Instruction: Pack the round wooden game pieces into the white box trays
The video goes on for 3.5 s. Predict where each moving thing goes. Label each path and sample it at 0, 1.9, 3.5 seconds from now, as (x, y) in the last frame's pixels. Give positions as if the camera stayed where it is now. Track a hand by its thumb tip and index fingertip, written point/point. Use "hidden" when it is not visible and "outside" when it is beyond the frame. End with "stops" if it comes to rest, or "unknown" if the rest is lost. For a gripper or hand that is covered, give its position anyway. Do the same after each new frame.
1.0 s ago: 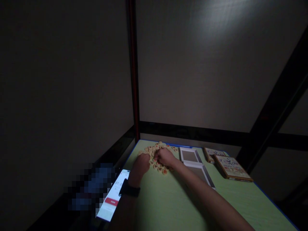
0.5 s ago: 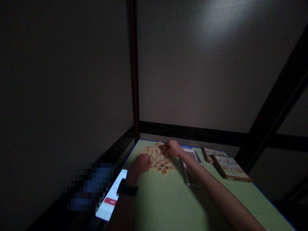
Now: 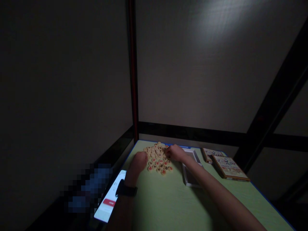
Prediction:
left hand: (143, 159)/(146, 161) (142, 167)/(145, 168) (139, 161)/(143, 161)
right hand: (170, 155)/(167, 156) (149, 158)/(147, 158) (148, 157)/(143, 159)

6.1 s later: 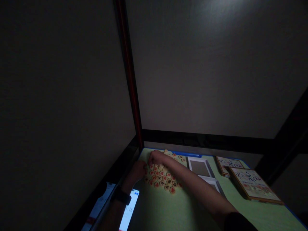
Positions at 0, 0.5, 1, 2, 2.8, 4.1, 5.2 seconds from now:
left hand: (144, 170)/(146, 170) (154, 161)/(157, 161) (160, 166)/(163, 165) (166, 187)/(169, 186) (163, 198)/(165, 198) (164, 165)/(165, 167) unknown
right hand: (153, 163)/(149, 166) (181, 161)/(180, 164) (176, 166)/(173, 168) (187, 175)/(184, 177) unknown

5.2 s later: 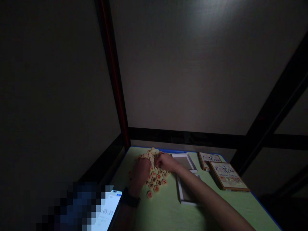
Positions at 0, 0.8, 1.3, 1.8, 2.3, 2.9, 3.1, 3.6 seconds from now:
round wooden game piece: hidden (152, 155) (165, 160) (166, 162) hidden hidden hidden hidden
right hand: (160, 165)/(156, 168) (152, 159)/(149, 157) (169, 162)/(164, 163) (169, 163)/(165, 166) (158, 164)/(156, 162) (163, 165)/(159, 169) (166, 159)/(164, 162) (164, 162)/(161, 160)

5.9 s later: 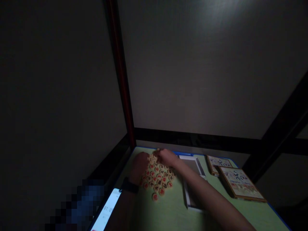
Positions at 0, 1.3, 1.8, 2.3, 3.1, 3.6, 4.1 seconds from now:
left hand: (147, 159)/(148, 160) (135, 162)/(137, 165) (137, 167)/(137, 169) unknown
right hand: (159, 161)/(157, 159) (141, 166)/(137, 164) (147, 161)/(143, 163) (148, 163)/(146, 162) (160, 156)/(155, 159) (153, 160)/(151, 160) (154, 164)/(150, 163)

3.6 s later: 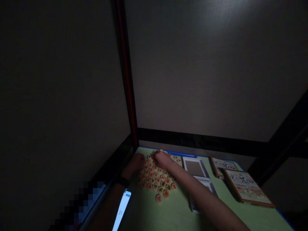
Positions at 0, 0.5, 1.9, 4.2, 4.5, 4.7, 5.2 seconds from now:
left hand: (142, 161)/(145, 162) (149, 158)/(151, 158) (155, 159)/(155, 159) (158, 157)/(161, 158) (159, 155)/(162, 157) (148, 149)/(152, 149) (147, 154)/(150, 155)
right hand: (156, 161)/(154, 161) (157, 165)/(154, 164) (161, 159)/(158, 157) (167, 158)/(163, 158) (166, 159)/(162, 158) (167, 158)/(162, 157) (165, 161)/(162, 162)

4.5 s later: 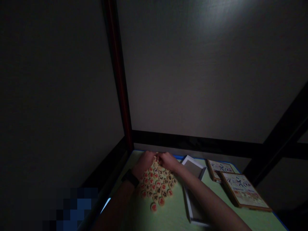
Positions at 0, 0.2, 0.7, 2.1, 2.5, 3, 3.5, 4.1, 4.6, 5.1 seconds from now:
round wooden game piece: hidden hidden hidden (155, 160) (157, 160) (136, 157) hidden hidden hidden hidden
left hand: (154, 158)/(157, 161) (143, 153)/(147, 152) (142, 158)/(145, 159) (150, 163)/(153, 166) (147, 160)/(147, 166) (134, 153)/(136, 160) unknown
right hand: (162, 163)/(158, 162) (162, 162)/(158, 160) (161, 165)/(157, 166) (160, 163)/(152, 161) (158, 164)/(154, 164) (137, 163)/(133, 164) (157, 155)/(153, 155) (158, 157)/(154, 158) (165, 158)/(160, 161) (163, 161)/(159, 161)

